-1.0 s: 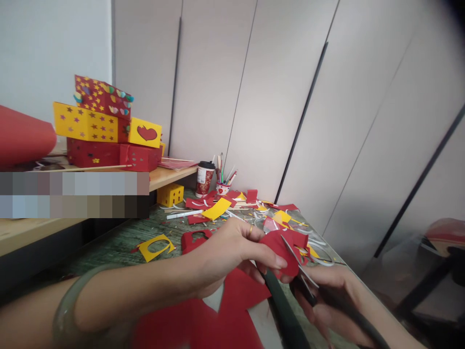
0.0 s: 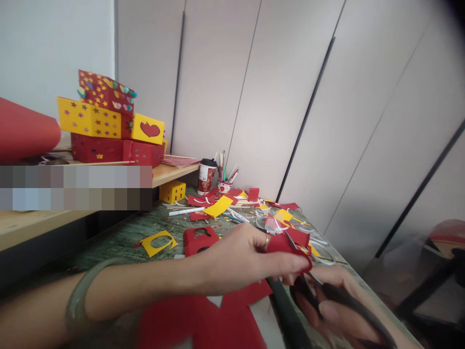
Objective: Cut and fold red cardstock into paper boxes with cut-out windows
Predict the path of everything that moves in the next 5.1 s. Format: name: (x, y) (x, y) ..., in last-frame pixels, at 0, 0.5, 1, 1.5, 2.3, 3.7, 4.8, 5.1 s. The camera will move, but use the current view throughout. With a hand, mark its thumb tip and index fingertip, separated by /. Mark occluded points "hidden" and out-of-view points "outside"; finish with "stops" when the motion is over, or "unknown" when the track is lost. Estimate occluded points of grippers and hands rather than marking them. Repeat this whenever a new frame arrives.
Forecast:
small red cardstock heart: (288, 250) (297, 258) (297, 259) (296, 261) (296, 262) (300, 264) (298, 260) (297, 261)
left hand: (303, 261)/(294, 283) (297, 257)/(281, 264) (297, 256)/(279, 267) (296, 259)/(279, 266) (294, 259)/(284, 270) (303, 265)/(287, 274) (301, 259)/(278, 263) (300, 257)/(277, 264)
right hand: (317, 305)/(302, 313) (319, 312)/(304, 319) (312, 316)/(316, 322) (317, 303)/(303, 310) (320, 313)/(319, 330) (309, 307)/(283, 302) (308, 299)/(287, 292) (304, 306)/(292, 299)

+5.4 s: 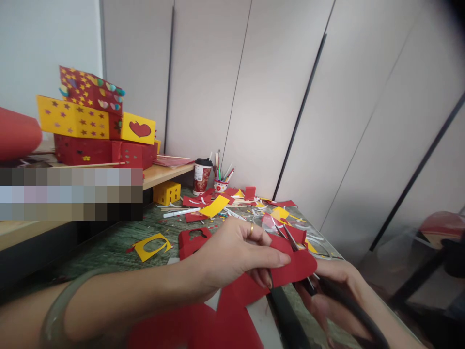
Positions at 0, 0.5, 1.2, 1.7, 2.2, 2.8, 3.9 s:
small red cardstock heart: (293, 263) (294, 265) (290, 265) (288, 262) (286, 254) (285, 256) (281, 249)
left hand: (293, 261)/(277, 267) (294, 262)/(282, 269) (289, 263)/(276, 265) (288, 260)/(273, 263) (289, 251)/(273, 250) (287, 255)/(271, 249) (279, 240)/(263, 236)
right hand: (297, 310)/(302, 307) (300, 306)/(306, 313) (300, 302)/(285, 296) (302, 302)/(287, 299) (303, 303)/(312, 308) (306, 305)/(316, 318) (304, 291)/(304, 300)

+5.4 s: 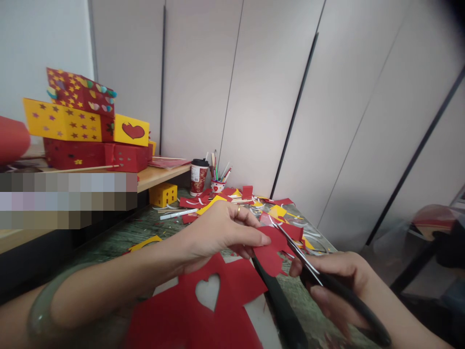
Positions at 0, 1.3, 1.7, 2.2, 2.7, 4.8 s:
small red cardstock heart: (273, 248) (271, 257) (270, 256) (270, 257) (271, 257) (271, 262)
left hand: (271, 240)/(260, 238) (272, 247)/(264, 248) (271, 246)/(262, 246) (271, 245)/(262, 244) (271, 247)/(264, 247) (272, 250)/(264, 250)
right hand: (301, 287)/(294, 294) (302, 295)/(290, 294) (318, 295)/(320, 308) unknown

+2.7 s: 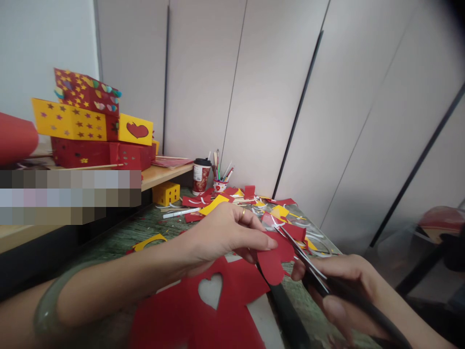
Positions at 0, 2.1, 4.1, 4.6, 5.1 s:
black-handled scissors: (318, 278) hidden hidden (311, 265) (311, 265)
small red cardstock heart: (274, 257) (274, 262) (274, 245) stops
left hand: (274, 246)/(267, 247) (276, 250)/(268, 250) (272, 235)/(261, 234) (273, 232)/(257, 230) (273, 232)/(257, 231)

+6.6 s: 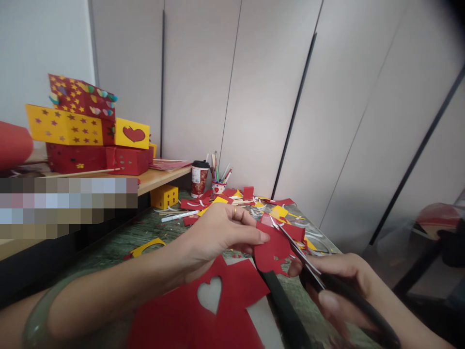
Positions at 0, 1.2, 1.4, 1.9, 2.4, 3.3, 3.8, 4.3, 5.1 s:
black-handled scissors: (315, 274) (316, 279) (317, 281) (320, 284) (320, 285) (319, 277) (315, 251) (321, 242) (312, 240)
small red cardstock heart: (273, 249) (273, 254) (273, 254) (272, 256) (271, 256) (271, 255) (280, 238) (286, 250) (266, 219)
left hand: (269, 238)/(258, 239) (270, 245)/(261, 243) (270, 246)/(262, 244) (270, 248)/(260, 246) (269, 248)/(261, 247) (268, 243)/(261, 243) (275, 244)/(265, 237) (290, 281)/(290, 275) (259, 220)/(257, 221)
right hand: (313, 299)/(318, 317) (308, 310)/(308, 318) (309, 305)/(305, 317) (308, 298)/(304, 314) (308, 302)/(300, 309) (309, 297)/(299, 305) (291, 265)/(290, 240) (296, 251)/(298, 230) (295, 240)/(295, 230)

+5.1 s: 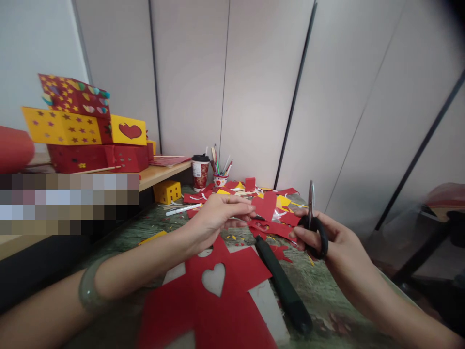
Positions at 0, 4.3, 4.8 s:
black-handled scissors: (312, 225) hidden (284, 249)
small red cardstock heart: (264, 207) outside outside
long black craft tool: (282, 284) (282, 284) (313, 234)
left hand: (257, 208)/(256, 209) outside unknown

